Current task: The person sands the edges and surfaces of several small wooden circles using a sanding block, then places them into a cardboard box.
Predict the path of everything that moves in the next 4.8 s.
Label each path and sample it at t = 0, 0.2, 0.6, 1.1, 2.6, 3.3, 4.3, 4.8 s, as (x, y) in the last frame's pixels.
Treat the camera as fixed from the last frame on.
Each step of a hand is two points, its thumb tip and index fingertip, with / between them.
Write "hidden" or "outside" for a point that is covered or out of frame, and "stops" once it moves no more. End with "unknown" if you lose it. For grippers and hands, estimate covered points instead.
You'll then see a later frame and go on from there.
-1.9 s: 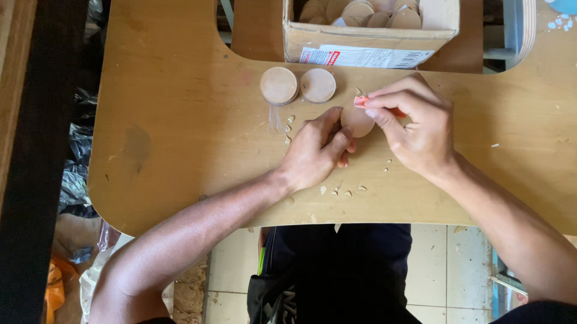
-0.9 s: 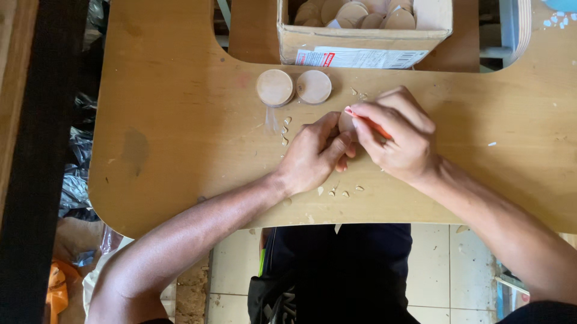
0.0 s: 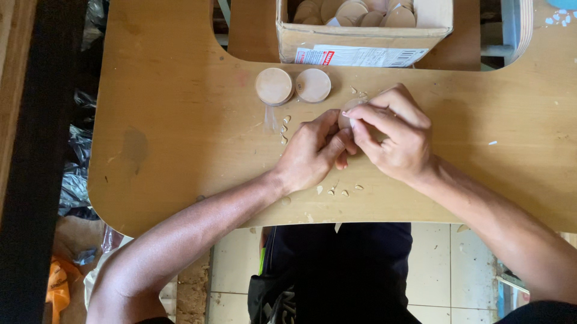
small orange sanding tool: (366, 122) (377, 109) (370, 116) (371, 114) (369, 111) (364, 118) (369, 108) (374, 104)
left hand: (347, 132)/(354, 134) (347, 132)/(354, 134) (345, 134)/(352, 138) (348, 137)/(357, 120) (350, 124)/(353, 114) (348, 117)/(354, 114) (352, 121)/(356, 118) (354, 124)/(357, 119)
right hand: (356, 115)/(351, 113) (367, 100)/(360, 98) (362, 109)/(357, 107) (361, 109)/(357, 108) (363, 103)/(359, 105) (358, 111)/(352, 113) (362, 101)/(358, 104) (368, 96)/(360, 96)

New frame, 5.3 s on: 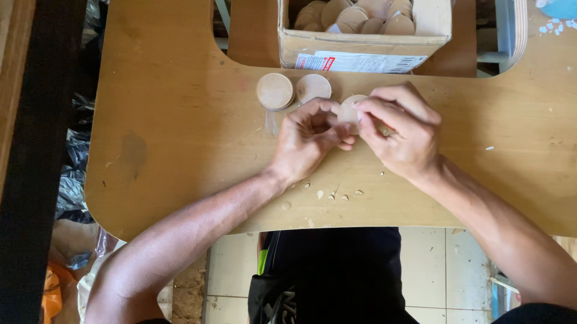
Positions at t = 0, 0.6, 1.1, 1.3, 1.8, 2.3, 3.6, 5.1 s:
small orange sanding tool: (375, 116) (380, 113) (369, 124) (371, 118) (378, 114) (380, 114) (364, 127) (378, 117)
left hand: (350, 128)/(349, 115) (346, 125)/(348, 121) (350, 129)/(348, 117) (345, 127)/(346, 118) (343, 126)/(344, 122) (340, 123)/(339, 119) (344, 123)/(345, 121) (338, 117)/(341, 115)
right hand: (365, 106)/(360, 108) (369, 101)/(365, 103) (358, 114)/(352, 118) (362, 108)/(357, 109) (369, 103)/(364, 104) (370, 104)/(364, 103) (350, 119)/(345, 123) (365, 106)/(363, 106)

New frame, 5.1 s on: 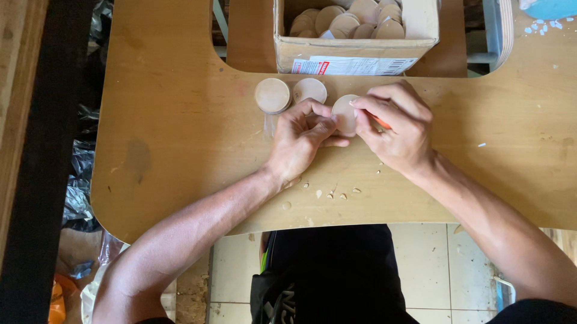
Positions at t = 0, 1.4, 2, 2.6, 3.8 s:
small orange sanding tool: (372, 116) (369, 116) (363, 124) (367, 115) (360, 126)
right hand: (360, 105)/(358, 106) (361, 105)/(352, 105) (353, 114)/(350, 113) (357, 104)/(353, 102) (348, 117)/(345, 118)

